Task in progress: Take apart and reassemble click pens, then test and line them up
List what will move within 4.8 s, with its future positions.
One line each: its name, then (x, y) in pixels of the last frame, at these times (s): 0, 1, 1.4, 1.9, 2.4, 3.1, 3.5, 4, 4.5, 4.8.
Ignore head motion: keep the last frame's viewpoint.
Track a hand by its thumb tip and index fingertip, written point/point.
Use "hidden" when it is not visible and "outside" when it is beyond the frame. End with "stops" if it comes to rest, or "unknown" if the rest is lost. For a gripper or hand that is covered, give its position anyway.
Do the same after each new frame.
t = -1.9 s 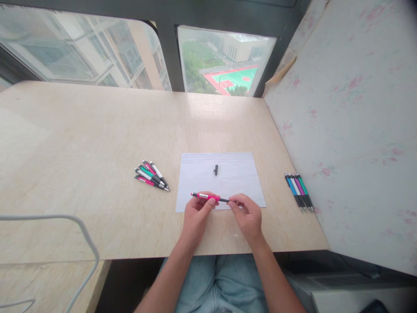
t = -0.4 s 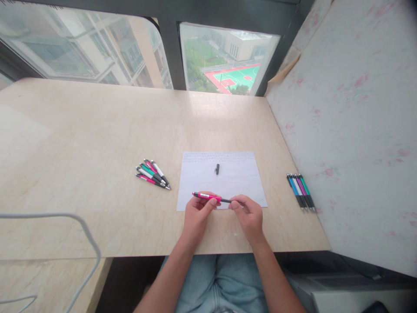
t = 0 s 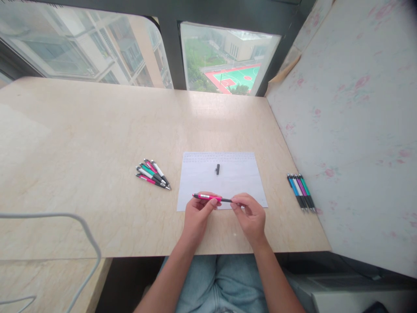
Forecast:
pink click pen barrel: (208, 197) (202, 196) stops
black pen front tube: (230, 201) (240, 203) (236, 202) (236, 201) (233, 202) (241, 203) (238, 183) (225, 171) stops
left hand: (217, 199)/(217, 198) (207, 197)/(208, 196) (206, 197)/(207, 196) (205, 197)/(206, 195) (208, 198)/(209, 197) (204, 197)/(205, 195) (204, 195)/(205, 194) (205, 196)/(205, 194) (205, 196)/(205, 194) (207, 196)/(208, 195)
right hand: (235, 204)/(233, 205) (249, 208)/(245, 205) (247, 208)/(241, 206) (246, 206)/(240, 204) (242, 207)/(236, 204) (250, 208)/(246, 206) (242, 187)/(240, 186) (227, 173)/(227, 175) (226, 173)/(225, 172) (242, 188)/(233, 192)

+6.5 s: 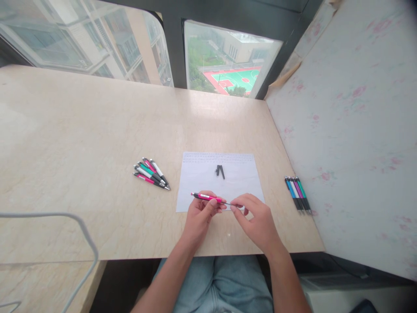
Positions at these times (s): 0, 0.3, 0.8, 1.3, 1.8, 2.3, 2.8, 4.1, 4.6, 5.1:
thin ink refill: (230, 204) (228, 203) (226, 199) (228, 202) (240, 202) (226, 176) stops
left hand: (216, 199)/(215, 197) (215, 198)/(213, 196) (209, 196)/(208, 195) (215, 198)/(213, 197) (208, 196)/(207, 195) (209, 196)/(210, 195) (212, 199)/(212, 198) stops
right hand: (235, 208)/(231, 208) (238, 207)/(232, 206) (233, 181)/(229, 180) (232, 197)/(227, 201) (249, 210)/(245, 212) (232, 181)/(230, 182) (225, 197)/(220, 198) (226, 204)/(225, 204) (231, 175)/(228, 174) (230, 184)/(228, 183)

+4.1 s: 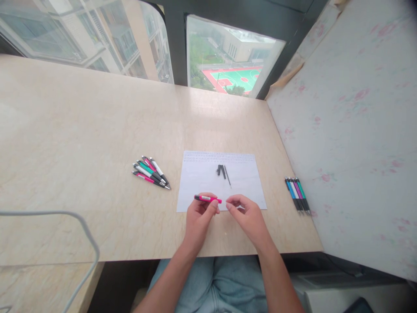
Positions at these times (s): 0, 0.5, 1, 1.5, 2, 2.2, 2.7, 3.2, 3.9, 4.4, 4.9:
pink click pen barrel: (208, 199) (207, 198) (208, 199) (216, 203) (222, 208) (223, 208) (219, 199) (220, 196) (234, 172) stops
left hand: (216, 201)/(215, 200) (217, 201)/(215, 200) (217, 201)/(216, 199) (225, 207)/(224, 205) (228, 210)/(229, 209) (229, 211)/(230, 211) (224, 208)/(225, 206) (222, 205)/(221, 198) (222, 204)/(223, 203) (223, 206)/(227, 206) (225, 210)/(227, 214)
right hand: (227, 204)/(226, 204) (233, 174)/(229, 173) (232, 184)/(229, 183) (228, 203)/(225, 203) (229, 206)/(226, 207) (230, 206)/(226, 207) (227, 212)/(222, 211) (228, 207)/(225, 206) (240, 180)/(238, 183) (244, 209)/(240, 212) (240, 207)/(234, 211)

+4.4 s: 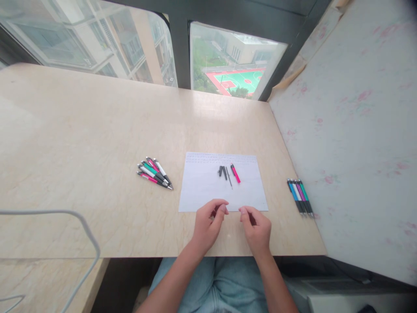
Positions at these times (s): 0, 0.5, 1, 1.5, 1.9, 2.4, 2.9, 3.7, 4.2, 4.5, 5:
pink click pen barrel: (235, 174) (235, 174) (235, 174) (236, 173) (237, 183) (220, 204) (206, 201) stops
left hand: (224, 207)/(229, 207) (226, 210)/(228, 215) (225, 211)/(227, 212) (224, 210)/(227, 212) (223, 209)/(225, 208) (223, 208)/(224, 205) (210, 203)/(212, 200) (215, 202)/(215, 200) (214, 201)/(214, 199) stops
right hand: (245, 210)/(241, 213) (241, 209)/(235, 212) (246, 204)/(240, 205) (237, 179)/(238, 180) (241, 193)/(238, 193) (229, 213)/(226, 207) (243, 209)/(240, 206) (235, 185)/(234, 179) (234, 176)/(232, 174) (234, 175)/(232, 176) (236, 182)/(235, 183)

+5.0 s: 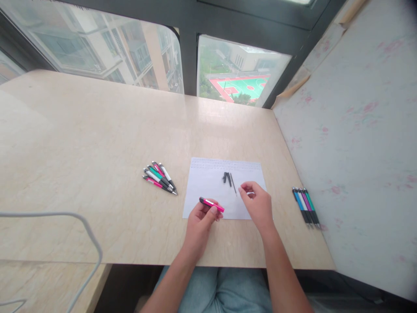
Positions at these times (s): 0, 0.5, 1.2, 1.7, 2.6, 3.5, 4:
thin ink refill: (234, 183) (234, 183) (234, 183) (234, 183) (234, 183) (239, 218) (238, 217)
right hand: (241, 189)/(240, 189) (233, 214)/(230, 214) (232, 213)/(229, 215) (229, 212)/(226, 215) (240, 192)/(238, 186) (254, 223)/(251, 227) (253, 222)/(251, 227)

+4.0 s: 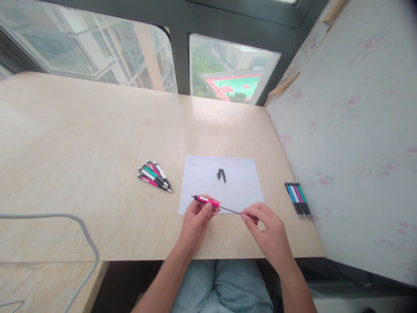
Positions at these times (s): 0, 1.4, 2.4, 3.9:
thin ink refill: (231, 210) (221, 205) (223, 205) (228, 207)
right hand: (246, 215)/(244, 220) (236, 195)/(233, 193) (228, 176)/(226, 175) (238, 210)/(235, 211)

